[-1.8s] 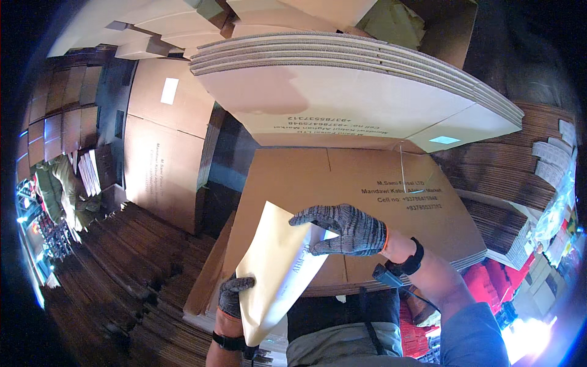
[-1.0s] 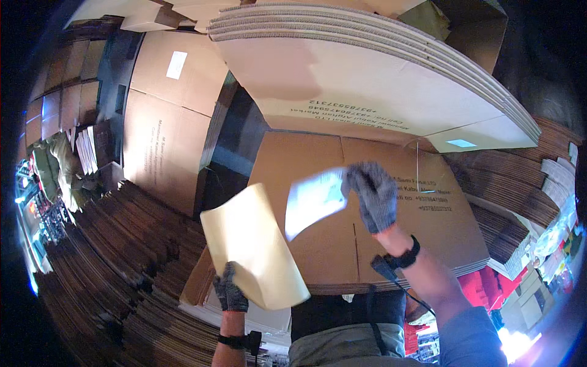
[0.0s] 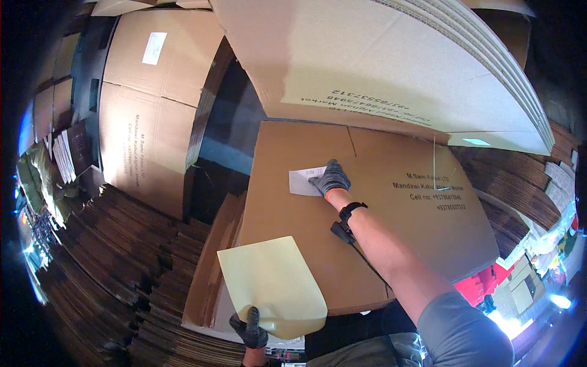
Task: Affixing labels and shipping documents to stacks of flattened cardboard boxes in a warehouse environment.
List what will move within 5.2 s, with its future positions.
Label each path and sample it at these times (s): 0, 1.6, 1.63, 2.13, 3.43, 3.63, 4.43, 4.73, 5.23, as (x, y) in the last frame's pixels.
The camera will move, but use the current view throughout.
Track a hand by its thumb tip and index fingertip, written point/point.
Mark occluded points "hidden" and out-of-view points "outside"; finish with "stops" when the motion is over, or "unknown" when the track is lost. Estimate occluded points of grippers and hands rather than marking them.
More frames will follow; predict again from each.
yellow label backing sheet: (273, 284) (241, 321) (246, 328) (575, 147) hidden hidden hidden hidden hidden
white shipping label: (307, 182) (358, 185) (364, 181) hidden hidden hidden hidden hidden hidden
flattened cardboard box: (362, 211) (398, 172) (399, 166) (457, 119) stops
clear plastic bag of label sheets: (556, 231) (556, 231) (556, 231) (556, 231) (556, 224) (560, 225) (563, 239) (565, 241) (567, 249)
left hand: (254, 310)/(249, 309) (216, 346)/(209, 328) (225, 353)/(217, 337) unknown
right hand: (311, 181)/(330, 160) (423, 239)/(427, 222) (426, 226)/(431, 207) (467, 246)/(478, 229) (555, 221)/(557, 221) (556, 224)/(559, 221) (553, 228)/(560, 229) (556, 225)/(562, 226) (559, 232)/(563, 228)

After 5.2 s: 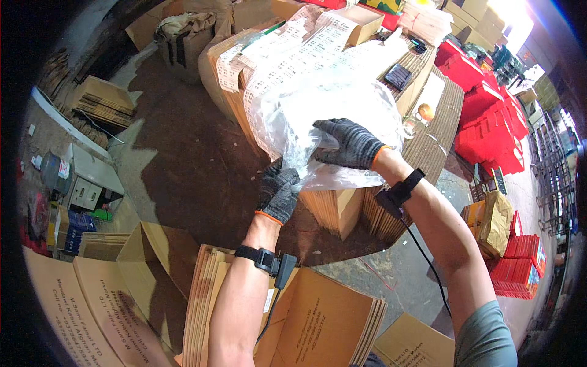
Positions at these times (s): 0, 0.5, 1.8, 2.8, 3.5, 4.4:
yellow label backing sheet: hidden (347, 124) (352, 103) (330, 116) (275, 324) (271, 350)
left hand: (296, 169)/(301, 156) (250, 152)/(261, 155) (320, 172)/(301, 147) (312, 186)/(282, 165) (255, 343)/(253, 339) outside
right hand: (321, 156)/(318, 125) (358, 157)/(348, 138) (368, 129)/(374, 114) (387, 105)/(387, 103) (324, 278)/(320, 255) (320, 306)/(327, 306)

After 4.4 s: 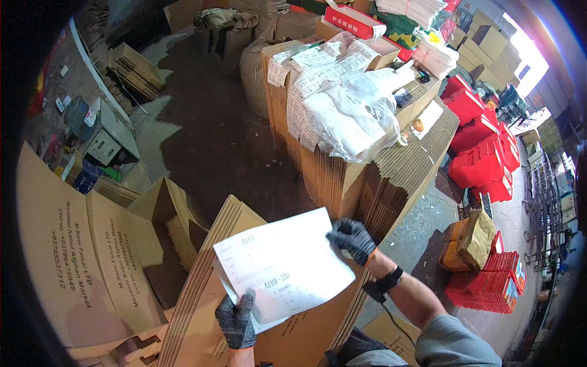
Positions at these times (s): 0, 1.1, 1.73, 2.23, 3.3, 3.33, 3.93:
yellow label backing sheet: (284, 268) (252, 307) outside outside outside stops
white shipping label: hidden hidden outside outside (274, 363) stops
left hand: (248, 297)/(244, 289) (244, 326)/(238, 318) outside outside outside stops
right hand: (328, 235)/(332, 238) (253, 313)/(237, 293) (260, 358)/(256, 358) outside (273, 360)/(276, 353) stops

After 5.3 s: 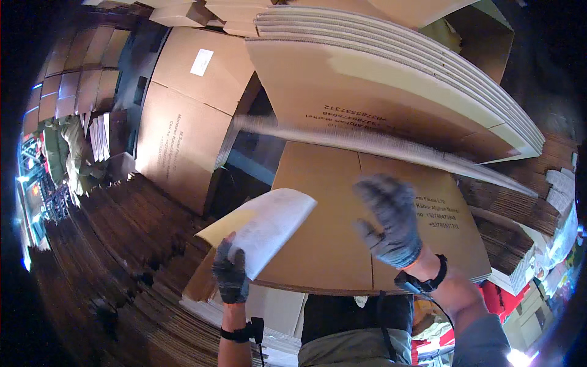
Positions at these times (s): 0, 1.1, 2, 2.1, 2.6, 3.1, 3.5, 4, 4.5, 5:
yellow label backing sheet: (259, 229) (281, 240) (241, 228) (238, 230) (241, 222) (231, 215) (179, 219) (261, 244) (316, 239) (327, 214)
white shipping label: hidden (331, 202) (314, 188) (311, 190) (316, 192) (316, 192) (320, 175) hidden hidden hidden
flattened cardboard box: (381, 147) (379, 100) (379, 100) (379, 100) (379, 100) (379, 100) (379, 100) hidden hidden hidden
flattened cardboard box: (365, 222) (365, 222) (365, 222) (365, 222) (365, 222) (365, 222) (371, 206) (386, 107) stops
left hand: (236, 247)/(229, 235) (248, 259)/(255, 250) (242, 266)/(229, 260) (240, 267)/(227, 262) (240, 259)/(230, 252) (213, 243)/(204, 238) (162, 273)/(148, 264) (235, 286)/(224, 276) (282, 272)/(241, 223) (319, 230)/(317, 222)
right hand: (354, 225)/(354, 188) (355, 208)/(352, 202) (312, 189)/(320, 182) (314, 189)/(325, 179) (327, 208)/(341, 193) (350, 293)/(355, 263) (370, 265)/(372, 249) (349, 265)/(355, 216) (346, 204)/(339, 195) (334, 230)/(341, 183)

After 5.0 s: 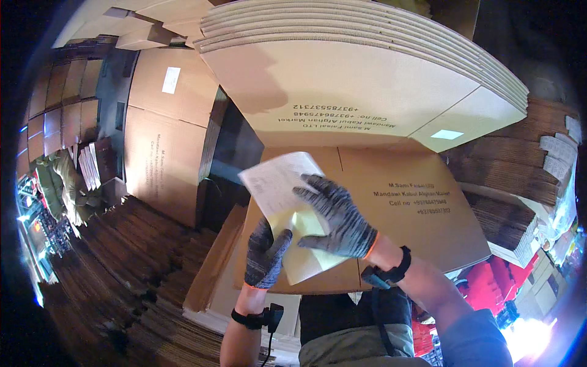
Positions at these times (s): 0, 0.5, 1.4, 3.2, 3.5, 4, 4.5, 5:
yellow label backing sheet: (293, 216) (305, 235) (319, 267) (292, 214) (264, 213) (223, 243) (228, 242) (234, 240)
white shipping label: hidden hidden hidden (278, 199) (288, 188) (302, 190) stops
white shipping label: hidden hidden hidden hidden (262, 164) (200, 236) (206, 233) (212, 229)
left hand: (288, 233)/(287, 224) (299, 247)/(298, 234) (306, 254)/(301, 237) (275, 221)/(280, 219) (261, 233)/(253, 223) (234, 263)/(215, 257) (229, 264)/(211, 259) (229, 265)/(213, 260)
right hand: (303, 231)/(302, 183) (299, 238)/(290, 203) (308, 234)/(302, 226) (297, 241)/(294, 184) (307, 177)/(312, 168) (311, 187)/(322, 183) (307, 189)/(318, 183) (309, 196)/(325, 182)

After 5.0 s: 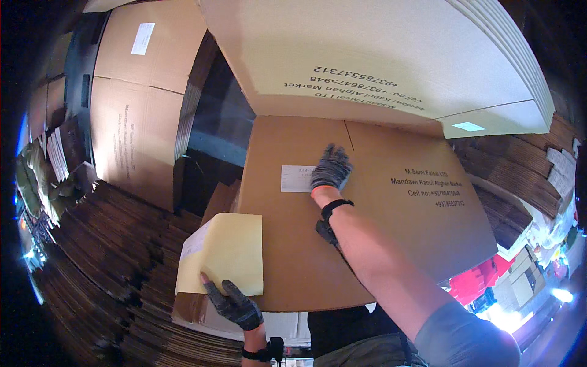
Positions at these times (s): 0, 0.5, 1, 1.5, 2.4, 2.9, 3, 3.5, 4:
yellow label backing sheet: (223, 254) (218, 262) (193, 247) (273, 278) (334, 297) (347, 312) (344, 315) (335, 302) (257, 282)
white shipping label: (194, 242) (211, 243) (233, 243) (262, 243) (358, 291) (364, 315) (360, 315) (350, 302) (330, 158)
flattened cardboard box: (360, 209) (360, 209) (374, 206) (406, 106) (395, 77) stops
left hand: (221, 287)/(200, 281) (216, 280)/(196, 273) (178, 280)/(170, 264) (242, 300)/(237, 292) (301, 274)/(298, 255) (314, 266)/(317, 253) (315, 267)/(319, 255) (305, 253)/(310, 246) (213, 293)/(214, 284)
right hand: (305, 186)/(323, 170) (363, 211)/(376, 190) (369, 288)/(364, 262) (349, 261)/(368, 198) (368, 265)/(354, 212) (381, 298)/(352, 267) (379, 296)/(357, 272) (382, 287)/(381, 276) (344, 159)/(354, 146)

